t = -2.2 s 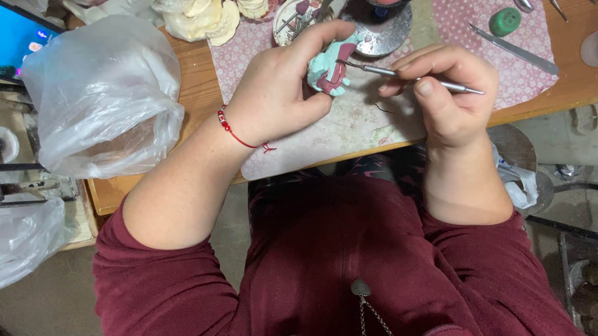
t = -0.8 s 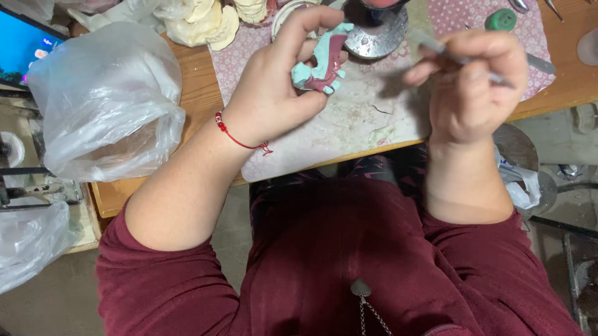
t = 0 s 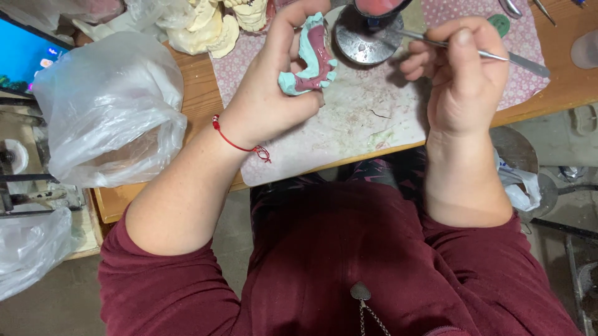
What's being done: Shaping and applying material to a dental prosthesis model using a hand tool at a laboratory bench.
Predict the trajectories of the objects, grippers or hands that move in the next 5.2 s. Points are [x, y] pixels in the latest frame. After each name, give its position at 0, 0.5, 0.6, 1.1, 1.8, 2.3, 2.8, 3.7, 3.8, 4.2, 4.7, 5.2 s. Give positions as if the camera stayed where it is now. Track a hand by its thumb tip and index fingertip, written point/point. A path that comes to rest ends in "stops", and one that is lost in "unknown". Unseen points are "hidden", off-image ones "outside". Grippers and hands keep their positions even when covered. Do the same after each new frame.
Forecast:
mint green dental model with pink wax: [311, 58] [317, 64] [318, 64] [317, 62] [316, 63] [317, 62] [317, 63] [318, 63] [318, 62] [317, 63] [320, 66] [320, 67]
metal wax sculpting tool: [447, 45] [437, 40] [438, 40] [438, 40] [437, 42] [438, 42] [447, 47] [444, 36] [444, 37] [443, 38] [446, 61] [400, 91]
left hand: [315, 95]/[324, 12] [313, 96]/[328, 15] [313, 95]/[331, 15] [314, 93]/[328, 16] [315, 95]/[327, 18] [314, 95]/[328, 18] [315, 95]/[327, 17] [314, 95]/[329, 18] [313, 94]/[328, 19] [313, 94]/[327, 19] [311, 97]/[330, 22] [312, 101]/[333, 24]
right hand: [458, 31]/[441, 35] [444, 30]/[431, 29] [444, 30]/[430, 29] [444, 32]/[431, 30] [443, 34]/[432, 32] [443, 33]/[432, 32] [445, 38]/[438, 39] [455, 32]/[446, 27] [455, 33]/[444, 28] [454, 32]/[444, 30] [456, 59]/[444, 53] [406, 99]/[393, 92]

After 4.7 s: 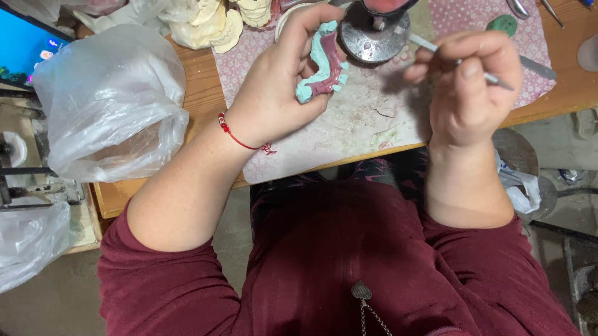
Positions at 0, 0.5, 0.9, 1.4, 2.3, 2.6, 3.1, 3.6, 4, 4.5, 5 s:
metal wax sculpting tool: [453, 61] [406, 91] [403, 93] [403, 93] [457, 29] [454, 32] [445, 60] [411, 87] [405, 97] stops
left hand: [315, 95]/[337, 19] [316, 99]/[340, 21] [316, 97]/[339, 21] [316, 93]/[335, 22] [325, 100]/[333, 4] [322, 100]/[332, 5] [324, 96]/[337, 16] [329, 98]/[335, 18] [328, 101]/[334, 16] [332, 99]/[331, 13] [331, 96]/[329, 10]
right hand: [464, 59]/[451, 53] [412, 99]/[399, 91] [408, 102]/[398, 92] [406, 105]/[395, 95] [470, 24]/[457, 19] [464, 29]/[455, 22] [455, 61]/[442, 51] [409, 94]/[401, 83] [407, 103]/[397, 94] [411, 100]/[402, 93] [414, 103]/[402, 96]

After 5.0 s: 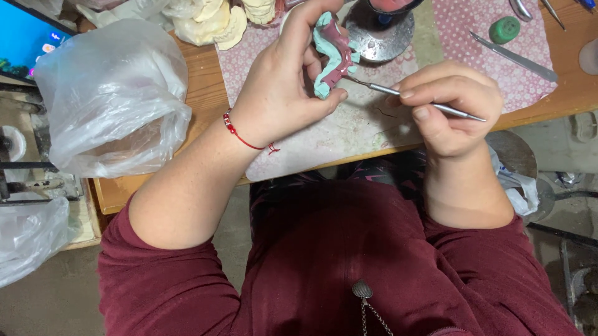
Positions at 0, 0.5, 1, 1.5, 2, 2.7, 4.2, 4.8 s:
mint green dental model with pink wax: [334, 55] [335, 57] [337, 61] [334, 59] [335, 62] [338, 69] [336, 81] [334, 52]
metal wax sculpting tool: [414, 98] [409, 97] [422, 88] [464, 28] [469, 37] [409, 94] [414, 88] [476, 18]
left hand: [336, 96]/[337, 9] [337, 96]/[340, 10] [335, 99]/[346, 12] [336, 97]/[344, 10] [332, 98]/[346, 15] [332, 93]/[353, 18] [326, 104]/[365, 22] [340, 96]/outside
right hand: [420, 104]/[407, 97] [412, 106]/[401, 96] [426, 90]/[417, 79] [480, 24]/[471, 20] [481, 39]/[469, 33] [409, 96]/[399, 88] [408, 88]/[397, 88] [506, 5]/[480, 10]

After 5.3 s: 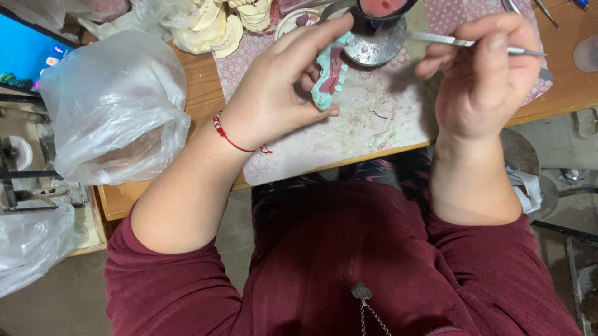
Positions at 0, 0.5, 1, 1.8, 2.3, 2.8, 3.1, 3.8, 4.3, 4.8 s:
mint green dental model with pink wax: [330, 71] [328, 84] [327, 86] [328, 86] [326, 69] [328, 71] [328, 73] [328, 76] [328, 75] [327, 70]
metal wax sculpting tool: [462, 43] [401, 85] [390, 97] [384, 107] [463, 17] [457, 57] [400, 87] [378, 112] [384, 109] [389, 111]
left hand: [332, 111]/[345, 24] [323, 111]/[356, 38] [320, 110]/[356, 43] [332, 116]/[356, 37] [336, 115]/[341, 25] [338, 115]/[344, 28] [341, 117]/[347, 30] [345, 115]/[350, 32] [337, 108]/[348, 19] [334, 97]/[340, 21]
right hand: [486, 33]/[462, 35] [402, 78]/[391, 79] [385, 94]/[377, 94] [376, 116]/[368, 106] [492, 7]/[468, 10] [471, 46]/[453, 48] [403, 91]/[389, 83] [374, 124]/[366, 110] [381, 124]/[372, 109] [389, 138]/[376, 115]

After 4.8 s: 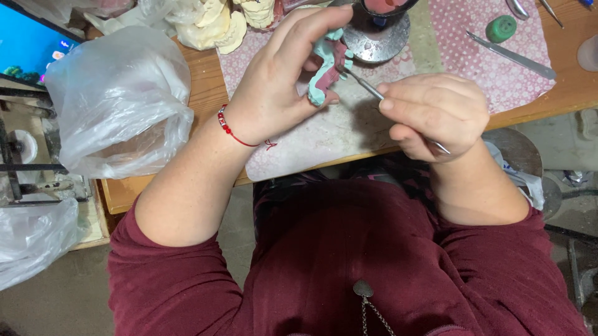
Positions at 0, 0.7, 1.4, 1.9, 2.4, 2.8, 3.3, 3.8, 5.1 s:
mint green dental model with pink wax: [331, 65] [326, 56] [327, 56] [324, 51] [335, 68] [337, 75] [337, 75] [337, 75] [332, 59]
metal wax sculpting tool: [392, 106] [388, 120] [410, 102] [462, 25] [455, 66] [427, 83] [428, 81] [409, 92] [469, 24]
left hand: [337, 93]/[345, 16] [348, 94]/[327, 11] [346, 95]/[328, 10] [320, 87]/outside [317, 99]/[352, 22] [315, 103]/[358, 36] [314, 101]/[359, 35] [319, 102]/[357, 34] [315, 94]/[346, 15]
right hand: [392, 134]/[379, 111] [395, 140]/[380, 120] [423, 116]/[408, 102] [486, 20]/[469, 19] [480, 57]/[461, 57] [444, 75]/[436, 68] [443, 73]/[437, 65] [425, 91]/[411, 83] [489, 19]/[476, 19]

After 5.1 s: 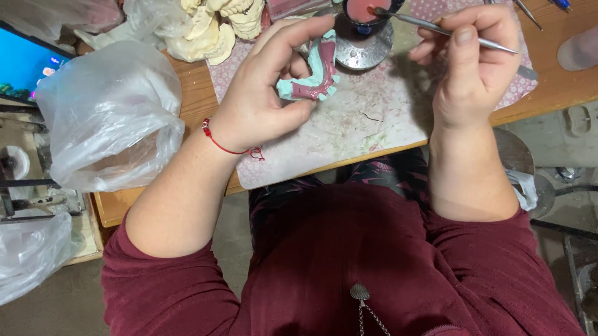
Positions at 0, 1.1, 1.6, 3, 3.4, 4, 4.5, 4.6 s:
metal wax sculpting tool: [446, 32] [424, 78] [442, 30] [399, 88] [401, 87] [399, 103] [468, 39] [466, 38]
left hand: [302, 103]/[327, 27] [304, 108]/[336, 35] [305, 106]/[335, 33] [303, 108]/[336, 38] [303, 108]/[336, 39] [302, 108]/[328, 25] [303, 100]/[332, 32] [302, 99]/[332, 34]
right hand: [463, 27]/[453, 27] [437, 80]/[425, 72] [463, 23]/[447, 24] [409, 95]/[395, 88] [409, 95]/[397, 86] [411, 112]/[395, 100] [494, 45]/[482, 37] [493, 43]/[481, 37]

